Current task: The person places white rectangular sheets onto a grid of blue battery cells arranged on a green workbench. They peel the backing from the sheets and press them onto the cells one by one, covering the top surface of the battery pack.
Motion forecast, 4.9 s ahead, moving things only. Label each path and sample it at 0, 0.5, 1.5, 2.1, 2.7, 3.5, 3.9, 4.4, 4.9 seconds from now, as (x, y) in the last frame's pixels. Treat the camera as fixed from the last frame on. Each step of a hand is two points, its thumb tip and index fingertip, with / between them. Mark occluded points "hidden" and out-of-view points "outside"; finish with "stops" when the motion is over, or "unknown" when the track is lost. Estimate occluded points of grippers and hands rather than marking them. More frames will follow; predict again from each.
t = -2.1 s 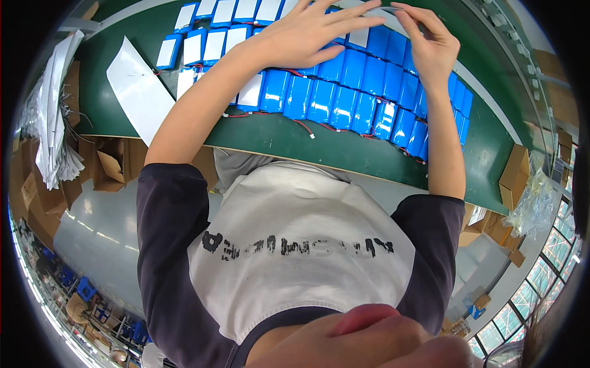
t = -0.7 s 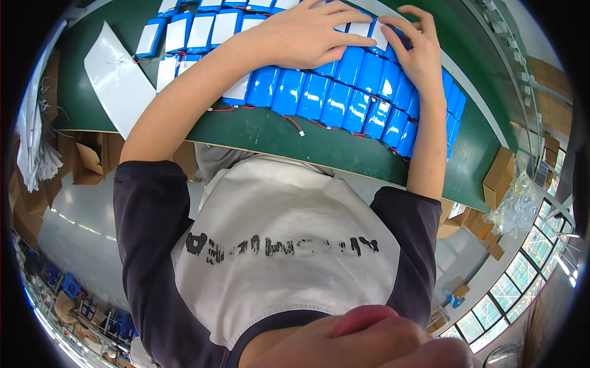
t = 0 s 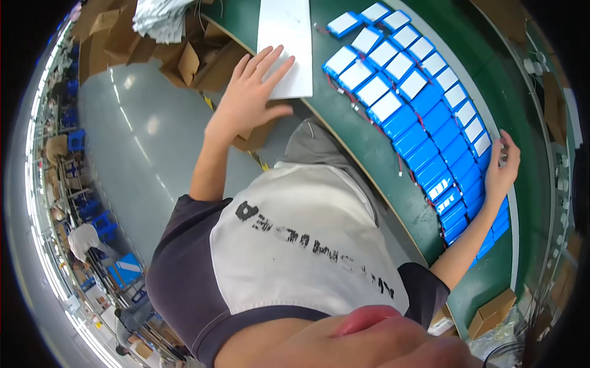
large glossy white backing sheet: (286, 44) (401, 95) (402, 128) (385, 130) (348, 62) (361, 114) (373, 79) (377, 81) (381, 104)
white rectangular sticker: hidden hidden (412, 117) (427, 127) (461, 149) (472, 103) (467, 102) (436, 100) (426, 97)
white rectangular sticker: hidden hidden hidden hidden (447, 167) (480, 125) (476, 123) (443, 116) (434, 113)
white rectangular sticker: hidden hidden hidden hidden (435, 180) (483, 143) (479, 142) (449, 132) hidden
left hand: (283, 96)/(296, 62) (333, 136)/(343, 108) (393, 113)/(407, 124) (395, 119)/(399, 91) (345, 34)/(351, 16) (413, 86)/(416, 77) (356, 70)/(356, 63) (366, 69)/(366, 55) (396, 86)/(405, 73)
right hand: (497, 141)/(501, 132) (422, 145)/(412, 109) (426, 128)/(431, 121) (398, 150)/(428, 121) (470, 164)/(468, 150) (486, 102)/(485, 108) (482, 106)/(480, 102) (445, 95)/(448, 96) (438, 93)/(439, 90)

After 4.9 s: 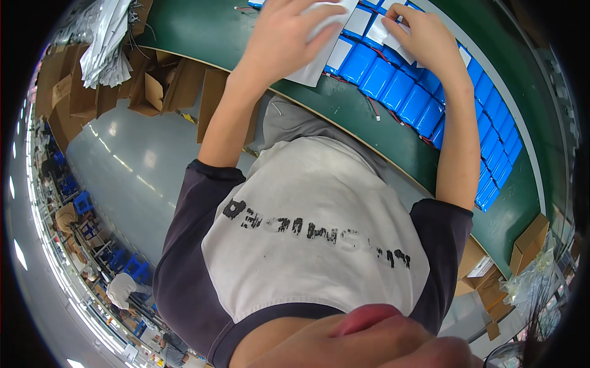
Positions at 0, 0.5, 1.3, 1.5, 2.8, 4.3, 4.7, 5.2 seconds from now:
large glossy white backing sheet: (318, 51) (297, 32) stops
white rectangular sticker: (395, 42) (416, 20) (358, 64) (360, 68) (382, 86) stops
white rectangular sticker: hidden hidden (377, 72) (406, 63) (388, 40) (401, 47) stops
white rectangular sticker: hidden hidden (396, 83) (426, 79) (392, 20) hidden (426, 42) (413, 56)
left hand: (336, 28)/(340, 11) (368, 44)/(374, 25) (340, 87)/(352, 73) (344, 83)/(356, 71) (375, 45)/(370, 29) (396, 69)/(402, 54) (392, 66)/(394, 19) (375, 60)/(377, 41)
right hand: (390, 21)/(392, 19) (426, 7)/outside (380, 54)/(375, 34) (405, 53)/(403, 24) (399, 21)/(398, 3) (406, 19)/(406, 10) (450, 53)/(453, 43) (428, 49)/(427, 43)

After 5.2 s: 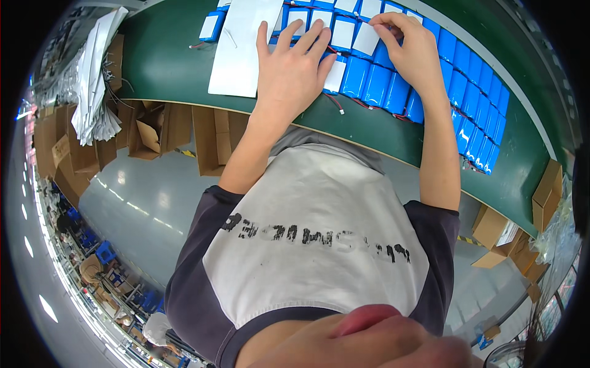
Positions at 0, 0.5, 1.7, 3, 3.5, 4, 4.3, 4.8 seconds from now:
large glossy white backing sheet: (242, 42) (236, 27) (306, 79) (245, 50) (189, 66) stops
white rectangular sticker: hidden hidden outside (415, 47) (387, 50) stops
white rectangular sticker: hidden hidden hidden (431, 68) (403, 56) (399, 46) (356, 78) (355, 81)
white rectangular sticker: hidden hidden hidden (441, 90) (420, 69) hidden hidden hidden
white rectangular sticker: hidden hidden hidden hidden (431, 80) (435, 82) (423, 85) (406, 89)
left hand: (329, 56)/(325, 37) (225, 61)/(227, 46) (254, 12)/(285, 18) outside (366, 55)/(377, 44) (367, 57)/(379, 49) outside (348, 63)/(352, 65)
right hand: (378, 27)/(375, 21) (365, 29)/(368, 6) (358, 33)/(388, 23) (438, 41)/(433, 41) (394, 33)/(400, 38) (414, 38)/(412, 30) (364, 68)/(357, 54) (373, 66)/(376, 45)

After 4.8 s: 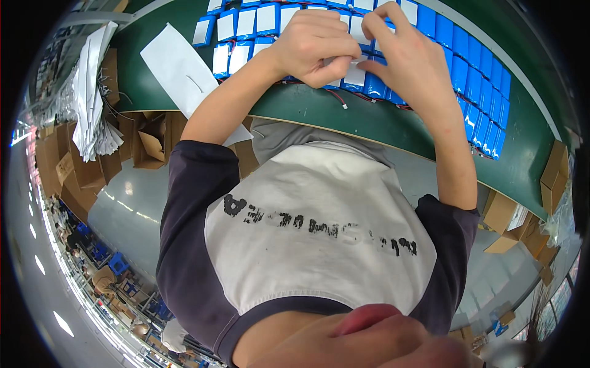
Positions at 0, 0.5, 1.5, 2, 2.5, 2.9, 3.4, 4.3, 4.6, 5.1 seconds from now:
large glossy white backing sheet: (184, 77) (184, 77) (184, 77) (184, 77) (184, 77) (184, 77) (184, 77) (184, 77) (172, 133) (237, 103)
white rectangular sticker: hidden (402, 69) (379, 79) (375, 75) stops
white rectangular sticker: (408, 77) (392, 82) (402, 69) (408, 60) (412, 80) (407, 84) (398, 83) stops
left hand: (346, 55)/(350, 57) (364, 59)/(366, 50) (340, 57)/(347, 11) (362, 68)/(395, 47) (373, 81)/(389, 76) (376, 82)/(385, 75) (374, 62)/(386, 58) (374, 50)/(390, 52) (190, 118)/(167, 105) (218, 117)/(230, 103)
right hand: (372, 57)/(373, 35) (407, 76)/(417, 50) (374, 62)/(378, 40) (418, 72)/(425, 56) (422, 75)/(418, 65) (414, 77)/(412, 70) (406, 80)/(407, 63) (252, 154)/(237, 133) (257, 161)/(230, 148) (288, 88)/(283, 65)

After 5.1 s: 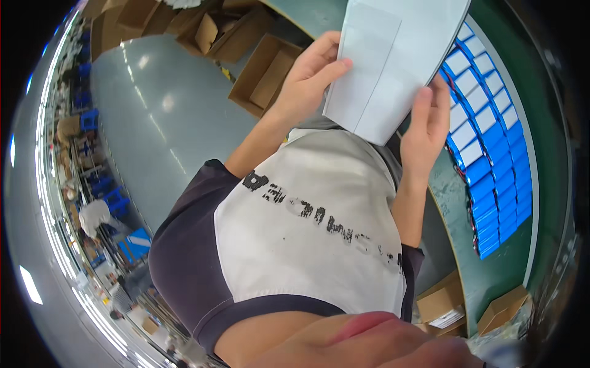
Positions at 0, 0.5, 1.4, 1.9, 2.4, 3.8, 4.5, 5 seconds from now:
large glossy white backing sheet: (392, 60) (420, 75) (417, 75) (394, 35) (424, 16) stops
white rectangular sticker: hidden (414, 64) (463, 82) (514, 143) (493, 137) (498, 149) stops
white rectangular sticker: hidden (400, 85) (436, 90) (504, 162) (492, 151) (525, 149) (521, 146) (519, 145)
white rectangular sticker: hidden (396, 104) (431, 101) (503, 187) (506, 177) (538, 173) (535, 168) (534, 165)
left hand: (341, 51)/(357, 51) (394, 42)/(405, 62) (414, 45)/(417, 27) outside (486, 121)/(497, 122) (498, 136)/(508, 134) (501, 130)/(514, 132) (507, 128)/(518, 128)
right hand: (415, 87)/(422, 69) (451, 94)/(466, 95) (437, 122)/(450, 84) (522, 153)/(520, 149) (497, 137)/(501, 141) (535, 154)/(541, 136) (540, 143)/(547, 125) (532, 158)/(535, 154)

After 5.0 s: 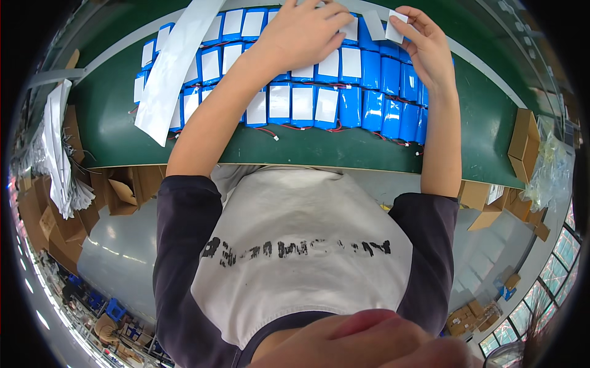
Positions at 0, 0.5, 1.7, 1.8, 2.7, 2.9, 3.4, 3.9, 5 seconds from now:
large glossy white backing sheet: (175, 68) (175, 68) (175, 68) (175, 68) (154, 83) (206, 66) (231, 61) (217, 71) (228, 79)
white rectangular sticker: (396, 27) (393, 31) (375, 69) stops
white rectangular sticker: hidden hidden hidden hidden (161, 109) (203, 113) (236, 106) (380, 107) (360, 88)
left hand: (340, 32)/(348, 18) (353, 41)/(370, 18) (353, 81)/(366, 71) (346, 88)/(358, 76) (99, 85)/(107, 64) (134, 65)/(146, 47) (177, 58)/(185, 41) (174, 61)/(160, 48) (338, 124)/(347, 110)
right hand: (396, 19)/(396, 12) (394, 23)/(396, 18) (378, 61)/(381, 54) (374, 60)/(379, 52) (327, 64)/(321, 45) (228, 83)/(250, 25) (251, 113)/(245, 107) (392, 100)/(386, 86) (371, 84)/(380, 56)

